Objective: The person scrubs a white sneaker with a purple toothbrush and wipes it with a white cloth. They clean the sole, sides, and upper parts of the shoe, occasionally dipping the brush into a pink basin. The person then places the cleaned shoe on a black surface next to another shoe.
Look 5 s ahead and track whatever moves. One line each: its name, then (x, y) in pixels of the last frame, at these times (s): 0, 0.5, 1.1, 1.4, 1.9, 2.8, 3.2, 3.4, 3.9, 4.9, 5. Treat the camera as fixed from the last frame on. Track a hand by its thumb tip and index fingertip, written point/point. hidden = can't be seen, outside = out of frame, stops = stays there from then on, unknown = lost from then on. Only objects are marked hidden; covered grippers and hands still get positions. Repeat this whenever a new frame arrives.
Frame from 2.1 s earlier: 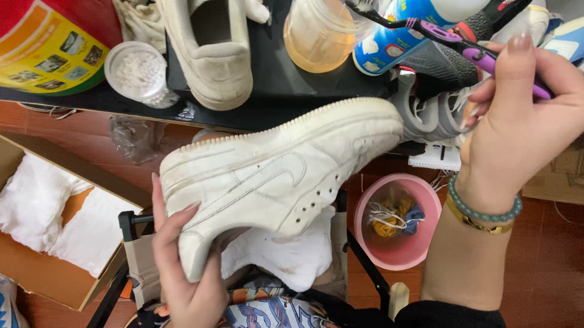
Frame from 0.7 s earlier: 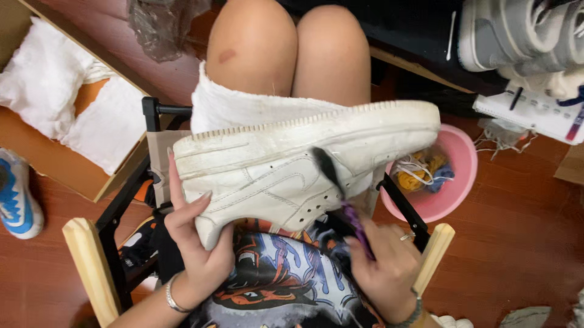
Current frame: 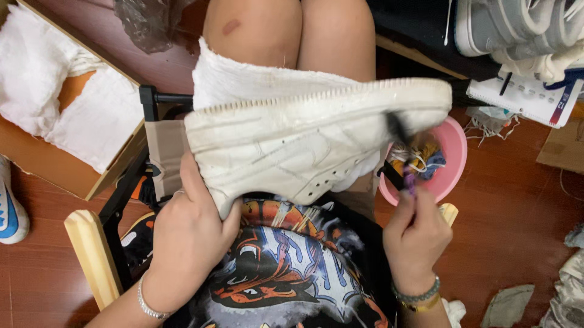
white sneaker: (306, 141) (315, 121) (326, 126) (329, 133) (330, 130) (327, 135) (321, 136) (318, 133) (308, 131) stops
purple and black toothbrush: (407, 169) (319, 188) (302, 191) (340, 189) (331, 196) (348, 200) (367, 147) (311, 113) (293, 110) (296, 105) (294, 105)
left hand: (237, 198)/(183, 141) (242, 191)/(190, 144) (240, 190)/(191, 140) (243, 190)/(192, 141) (244, 188)/(190, 139) (240, 191)/(190, 141) (240, 189)/(189, 141) (238, 191)/(184, 143) (247, 195)/(184, 143) (244, 191)/(185, 142) (242, 191)/(184, 142)
right hand: (393, 196)/(390, 196) (352, 215)/(359, 214) (321, 220)/(335, 229) (341, 222)/(351, 230) (343, 227)/(352, 236) (355, 222)/(361, 233) (341, 173)/(340, 164) (309, 146)/(310, 139) (297, 141)/(303, 138) (300, 138)/(301, 132) (302, 140)/(301, 132)

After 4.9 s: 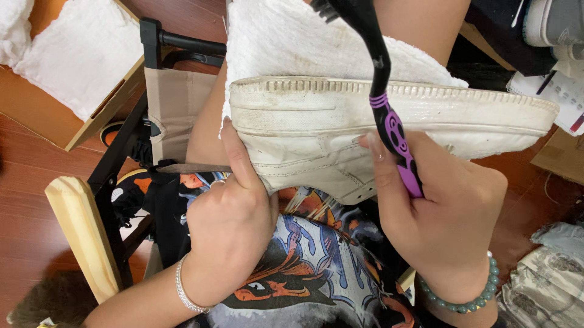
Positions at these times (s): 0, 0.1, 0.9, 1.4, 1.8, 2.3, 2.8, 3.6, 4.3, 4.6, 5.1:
white sneaker: (370, 129) (369, 130) (382, 140) (373, 134) (370, 106) (356, 102) (367, 94) (377, 92) (378, 89) (386, 86) (388, 91)
purple and black toothbrush: (379, 102) (376, 102) (367, 204) (466, 184) (436, 165) (469, 155) (476, 145) (427, 136) (420, 164) (435, 125) (433, 126)
left hand: (274, 184)/(219, 122) (271, 183)/(218, 122) (267, 180)/(224, 122) (265, 184)/(224, 122) (261, 176)/(220, 119) (258, 165)/(217, 120) (259, 154)/(223, 116) (252, 150)/(225, 121) (253, 137)/(231, 110) (258, 150)/(233, 129) (265, 150)/(237, 134)
right hand: (378, 144)/(377, 136) (379, 148)/(377, 137) (387, 229)/(392, 240) (426, 209)/(422, 218) (421, 195)/(422, 212) (429, 182)/(428, 200) (431, 181)/(426, 192) (418, 166)/(417, 178) (414, 170)/(417, 178) (422, 160)/(424, 173) (423, 156)/(427, 170)

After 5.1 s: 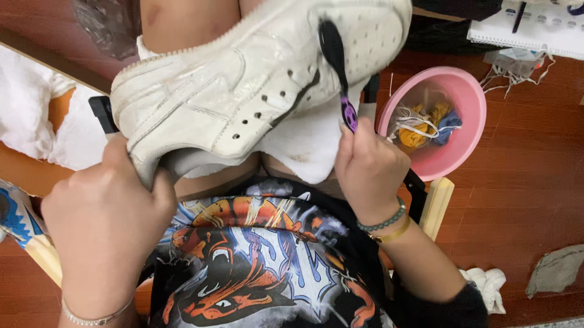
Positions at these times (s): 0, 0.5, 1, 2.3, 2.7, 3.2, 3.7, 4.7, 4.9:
white sneaker: (260, 80) (254, 80) (260, 86) (254, 72) (260, 63) (258, 70) (249, 83) (261, 81) (259, 82)
purple and black toothbrush: (344, 97) (372, 145) (358, 136) (360, 139) (357, 114) (341, 133) (355, 125) (312, 147) (300, 156)
left hand: (161, 168)/(123, 161) (142, 166)/(106, 136) (198, 190)/(214, 188) (256, 160)/(253, 111) (243, 129)/(251, 83) (213, 117)/(233, 86) (201, 107)/(218, 74) (224, 145)/(235, 92) (225, 146)/(239, 94)
right hand: (346, 128)/(357, 142) (368, 162)/(370, 146) (358, 155)/(358, 149) (356, 157)/(353, 154) (356, 145)/(358, 145) (355, 150)/(362, 155) (350, 147)/(355, 152) (315, 168)/(325, 173) (323, 166)/(330, 171)

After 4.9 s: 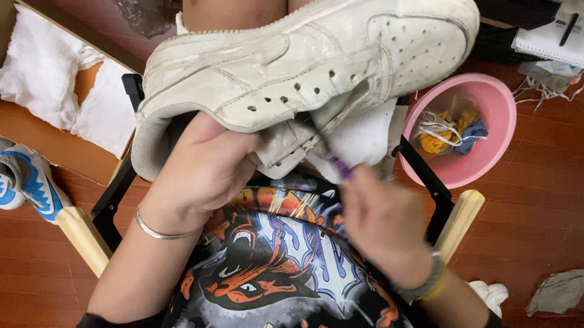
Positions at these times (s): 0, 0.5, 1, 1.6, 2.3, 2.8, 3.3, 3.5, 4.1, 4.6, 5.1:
white sneaker: (301, 80) (299, 76) (296, 74) (292, 66) (297, 73) (301, 65) (297, 61) (293, 64) (294, 65) (299, 68) (300, 63)
purple and black toothbrush: (332, 158) (371, 117) (415, 134) (378, 117) (383, 148) (328, 169) (354, 132) (355, 132) (359, 127) (343, 144) (349, 134)
left hand: (263, 142)/(282, 91) (266, 132)/(285, 90) (260, 133)/(281, 79) (248, 92)/(276, 66) (294, 151)/(312, 121) (274, 135)/(296, 130) (272, 135)/(293, 127) (273, 135)/(289, 131) (274, 134)/(292, 132) (276, 133)/(295, 130) (272, 132)/(288, 133)
right hand: (355, 170)/(361, 175) (356, 171)/(366, 180) (366, 182)/(386, 179) (291, 165)/(319, 153) (302, 181)/(329, 177) (352, 181)/(360, 190) (347, 171)/(357, 177) (350, 168)/(362, 180) (353, 171)/(364, 181) (355, 160)/(368, 172) (354, 154)/(366, 166)

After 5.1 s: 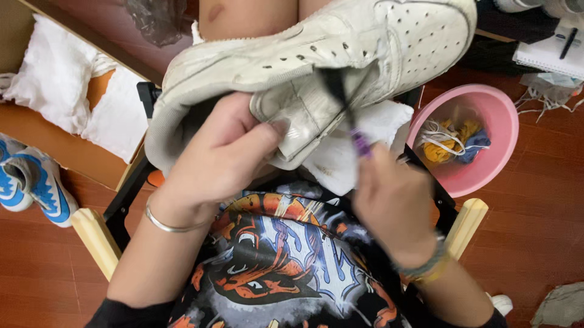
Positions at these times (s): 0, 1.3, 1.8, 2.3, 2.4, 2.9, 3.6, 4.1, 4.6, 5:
white sneaker: (310, 64) (308, 72) (307, 62) (304, 65) (305, 69) (301, 74) (308, 82) (311, 85) stops
purple and black toothbrush: (356, 133) (323, 161) (381, 118) (346, 131) (371, 111) (384, 139) (367, 173) (362, 169) (342, 168) (361, 162)
left hand: (283, 129)/(298, 130) (274, 142)/(299, 97) (263, 128)/(284, 74) (270, 132)/(300, 92) (268, 133)/(294, 82) (295, 137)/(307, 85) (288, 122)/(298, 82) (289, 142)/(315, 112) (284, 144)/(303, 120) (279, 139)/(294, 106)
right hand: (360, 152)/(372, 164) (352, 165)/(364, 171) (370, 167)/(376, 173) (367, 149)/(379, 163) (360, 151)/(374, 164) (385, 171)/(396, 185) (371, 194)/(377, 201) (352, 195)/(361, 195) (364, 176)/(374, 184) (370, 170)/(382, 178)

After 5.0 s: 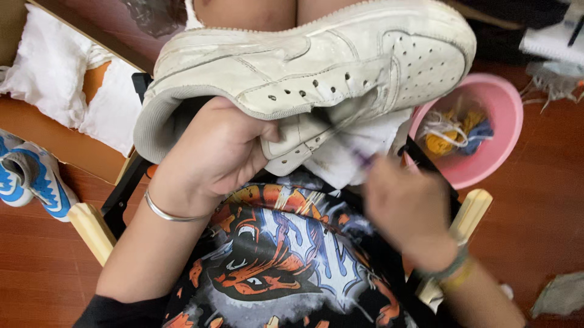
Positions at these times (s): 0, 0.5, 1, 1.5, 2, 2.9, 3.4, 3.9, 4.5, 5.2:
white sneaker: (306, 77) (310, 80) (303, 70) (322, 69) (316, 68) (298, 101) (293, 84) (230, 163) (235, 178) (265, 133)
purple and black toothbrush: (359, 155) (347, 156) (397, 125) (403, 112) (375, 145) (427, 154) (448, 159) (458, 157) outside (563, 11)
stained white cloth: (351, 150) (351, 150) (351, 150) (351, 150) (351, 150) (351, 150) (351, 150) (351, 150) (277, 79) (284, 49)
left hand: (275, 131)/(290, 98) (280, 130)/(299, 94) (280, 120)/(302, 92) (307, 123)/(324, 82) (287, 122)/(308, 81) (184, 243)/(198, 165) (180, 92)/(149, 77) (109, 180)/(96, 121) (137, 192)/(113, 141) (165, 165)/(131, 119)
right hand: (368, 163)/(380, 170) (377, 167)/(389, 179) (402, 156)/(416, 167) (401, 147)/(418, 162) (364, 183)/(374, 190) (413, 176)/(404, 181) (434, 188)/(420, 208) (399, 168)/(409, 161) (348, 32)/(378, 24) (468, 47)/(485, 57)

